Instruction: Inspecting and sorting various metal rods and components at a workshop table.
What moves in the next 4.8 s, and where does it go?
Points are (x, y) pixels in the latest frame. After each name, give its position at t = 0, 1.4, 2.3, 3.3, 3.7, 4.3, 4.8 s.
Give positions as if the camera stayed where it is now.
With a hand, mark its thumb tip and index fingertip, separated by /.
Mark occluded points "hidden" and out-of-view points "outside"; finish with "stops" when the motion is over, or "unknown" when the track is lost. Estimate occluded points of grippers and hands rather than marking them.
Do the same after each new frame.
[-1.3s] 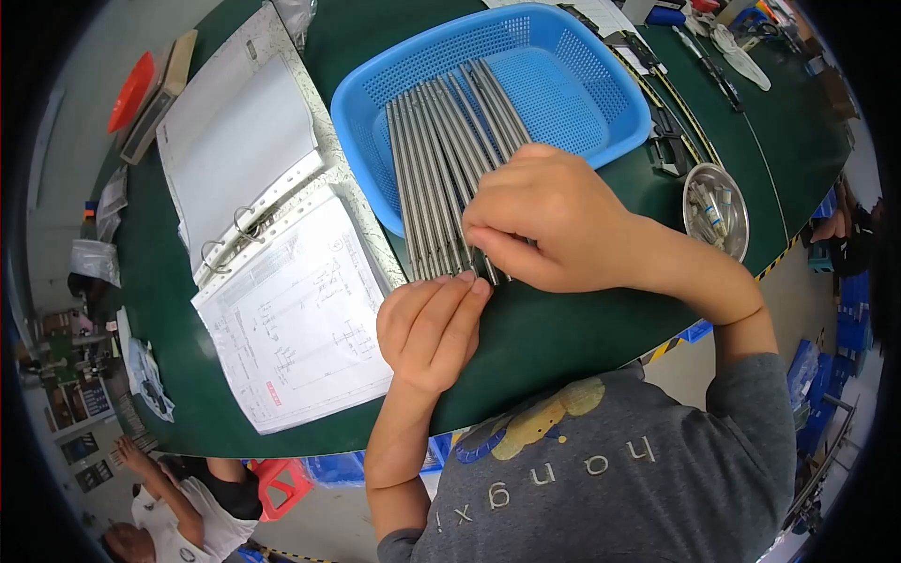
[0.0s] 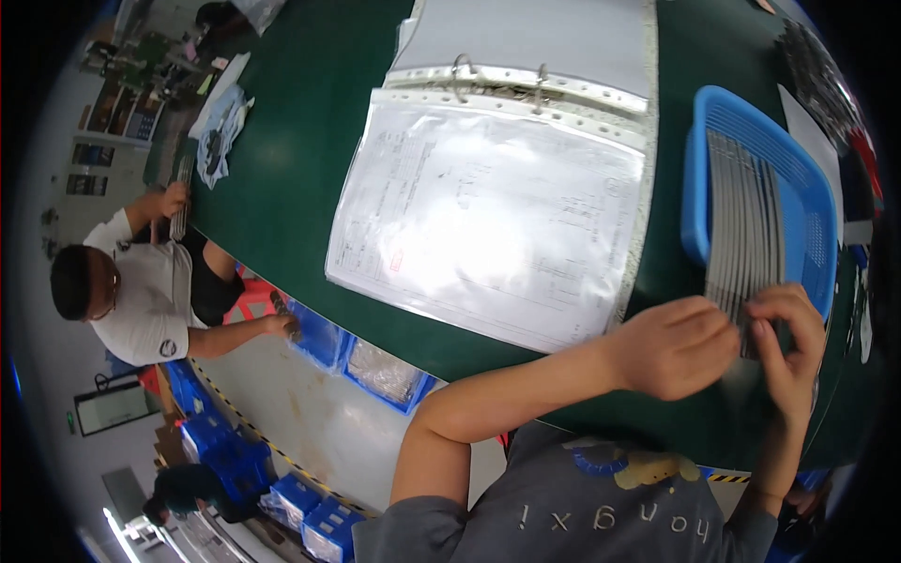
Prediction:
thin metal gauge pin: hidden (740, 291) (725, 294) (742, 296) (741, 310) (747, 313) (747, 316)
left hand: (716, 349)/(724, 343) (696, 334)/(712, 330) (688, 337)/(707, 333) (696, 334)/(713, 333) (700, 336)/(718, 339) (697, 332)/(716, 336) (703, 336)/(722, 343)
right hand: (755, 329)/(759, 310) (757, 296)/(749, 286) (732, 307)/(732, 294) (750, 302)/(751, 300) (745, 316)/(750, 313) (752, 316)/(756, 318) (753, 322)/(755, 322)

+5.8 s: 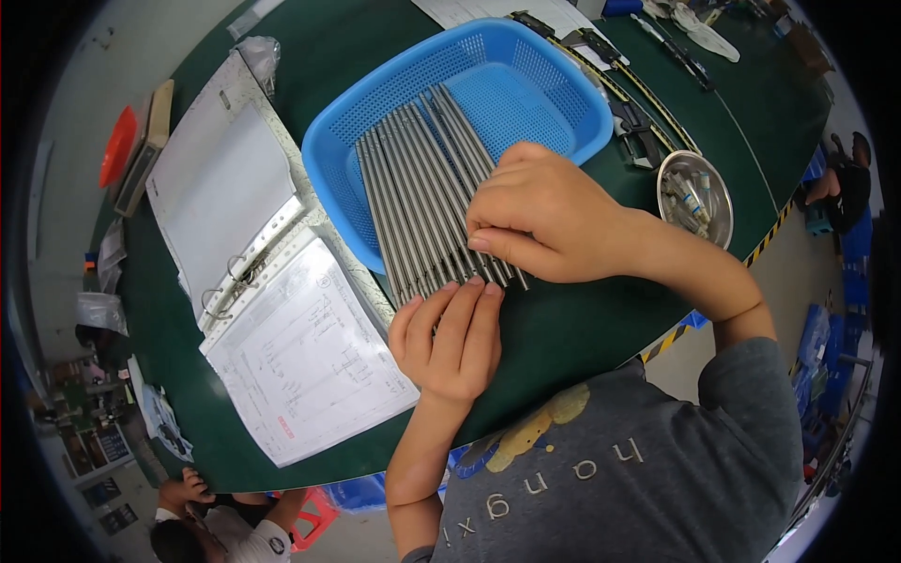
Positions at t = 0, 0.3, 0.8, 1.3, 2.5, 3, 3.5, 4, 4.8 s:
thin metal gauge pin: (470, 249) (469, 251) (464, 249) (482, 244) (489, 236) (480, 251) hidden hidden (509, 235)
left hand: (487, 293)/(489, 287) (485, 295)/(490, 285) (483, 294)/(487, 288) (488, 295)/(496, 282) (494, 286)/(500, 270) (491, 283)/(496, 270) (481, 274)/(483, 265) (486, 271)/(491, 260) (499, 280)/(507, 270)
right hand: (480, 246)/(488, 236) (478, 250)/(486, 237) (477, 249)/(493, 242) (489, 246)/(501, 233) (496, 235)/(508, 230) (488, 251)/(502, 242) (459, 242)/(467, 235) (453, 210)/(455, 208) (520, 232)/(515, 224)

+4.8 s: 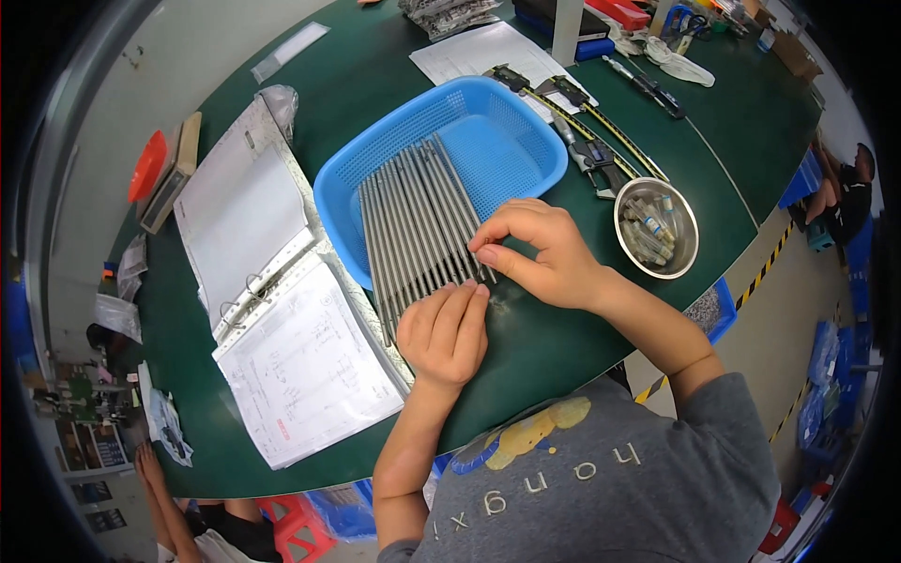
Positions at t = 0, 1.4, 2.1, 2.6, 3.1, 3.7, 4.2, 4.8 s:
thin metal gauge pin: (474, 256) (474, 241) (463, 251) (463, 249) (481, 246) (470, 255) (467, 255) (474, 226)
left hand: (472, 297)/(477, 288) (475, 289)/(477, 283) (476, 291)/(480, 281) (476, 288)/(480, 281) (487, 285)/(484, 281) (480, 287)/(481, 279) (492, 282)/(493, 274) (488, 278)/(491, 271)
right hand: (484, 253)/(479, 247) (485, 240)/(483, 235) (474, 247)/(472, 241) (474, 248)/(470, 244) (493, 246)/(489, 239) (485, 252)/(480, 247) (480, 249)/(475, 245) (485, 218)/(483, 213)

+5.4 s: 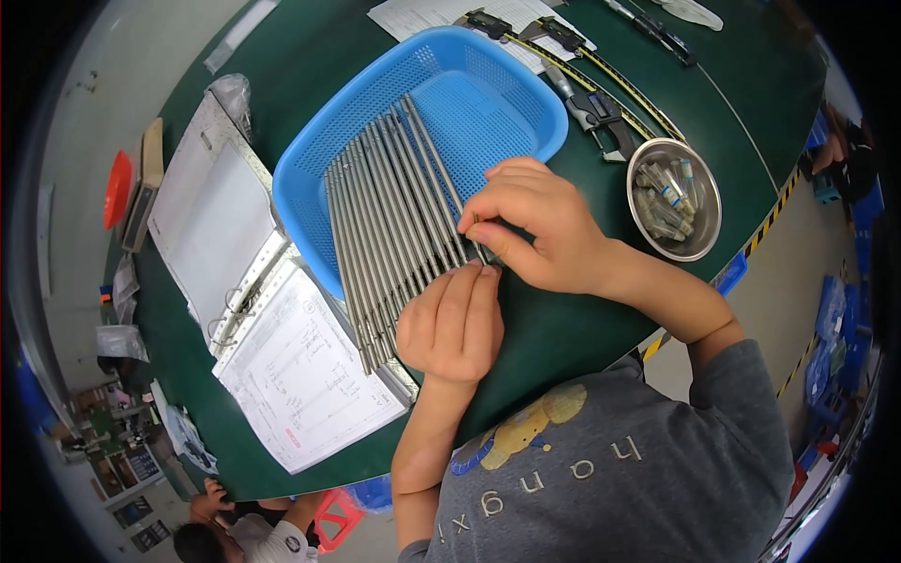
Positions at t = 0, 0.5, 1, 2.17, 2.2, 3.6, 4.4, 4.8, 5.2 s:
round steel bowl: (674, 200) (674, 200) (674, 200) (674, 200) (674, 200) (674, 200) (649, 194) (658, 203) (672, 196)
clear tube with blue-banded cap: hidden hidden hidden hidden hidden (619, 295) (593, 255) (620, 204) (609, 209)
thin metal gauge pin: (465, 235) (458, 241) (454, 242) (464, 213) (467, 209) hidden hidden hidden hidden
left hand: (481, 271)/(483, 267) (477, 270)/(482, 266) (479, 273)/(482, 263) (499, 276)/(494, 257) (500, 280)/(495, 260) (608, 303)/(615, 251) (581, 267)/(589, 246) (607, 213)/(606, 196) (599, 222)/(596, 206)
right hand: (476, 230)/(475, 227) (471, 234)/(471, 231) (461, 233)/(460, 228) (478, 249)/(471, 240) (479, 227)/(473, 217) (651, 285)/(646, 271) (691, 219)/(693, 206) (690, 210)/(689, 194) (677, 243)/(681, 232)

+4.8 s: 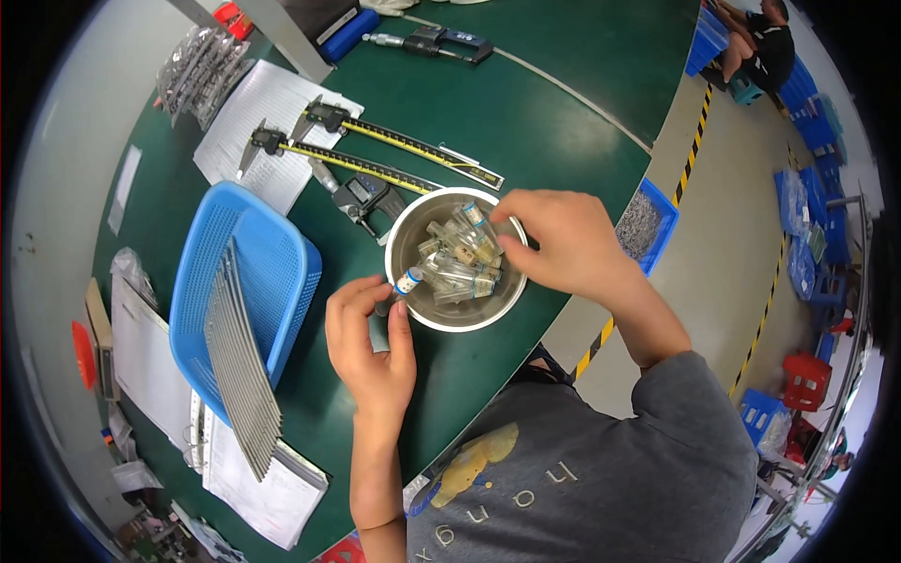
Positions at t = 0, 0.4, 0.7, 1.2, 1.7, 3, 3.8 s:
round steel bowl: (456, 259) (455, 256) (455, 256) (455, 256) (455, 256) (434, 315) (381, 363)
clear tube with blue-banded cap: (401, 289) (395, 296) (408, 264) hidden hidden (435, 330) (435, 330)
clear tube with yellowish label: (462, 293) (462, 293) (475, 277) (474, 290) (417, 335) hidden hidden
left hand: (394, 301)/(383, 289) (391, 311)/(382, 299) (402, 282)/(395, 270) (449, 313)/(451, 263) (413, 342)/(399, 321) (407, 356)/(405, 324) (367, 408)/(356, 397)
right hand: (508, 243)/(502, 224) (505, 284)/(507, 270) (508, 273)/(510, 258) (514, 288)/(505, 273) (460, 328)/(435, 310) (496, 283)/(484, 270) (434, 331)/(421, 314)

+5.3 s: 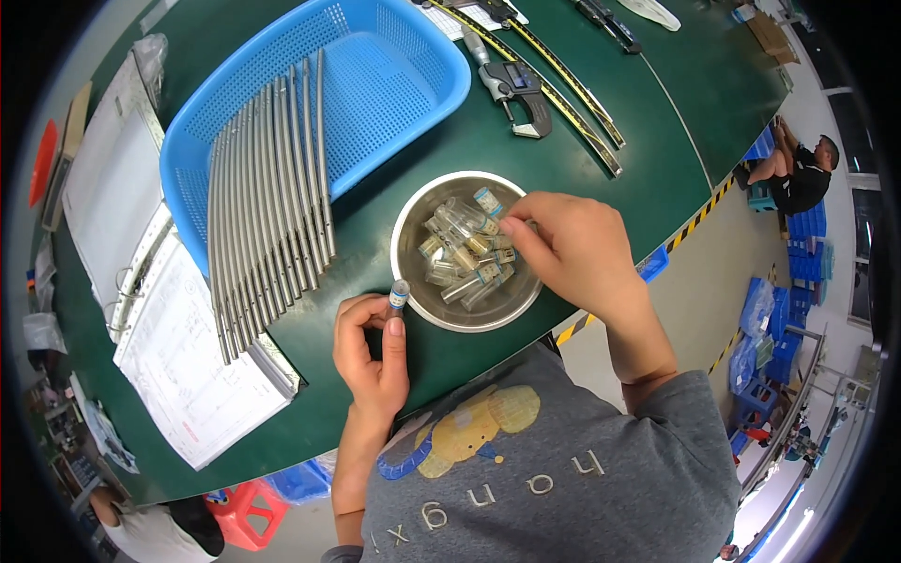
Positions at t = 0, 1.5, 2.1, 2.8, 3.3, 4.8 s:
clear tube with blue-banded cap: (397, 300) (552, 212) (537, 209) (492, 247) (502, 208) (462, 271)
left hand: (394, 316)/(384, 304) (542, 245)/(530, 226) (452, 167)/(502, 209) (451, 274)/(490, 245) (425, 288)/(462, 275) (304, 327)/(354, 374)
right hand: (511, 223)/(515, 219) (563, 202)/(566, 202) (582, 207)/(558, 159) (501, 214)/(474, 177) (493, 226)/(489, 181) (517, 251)/(509, 232)

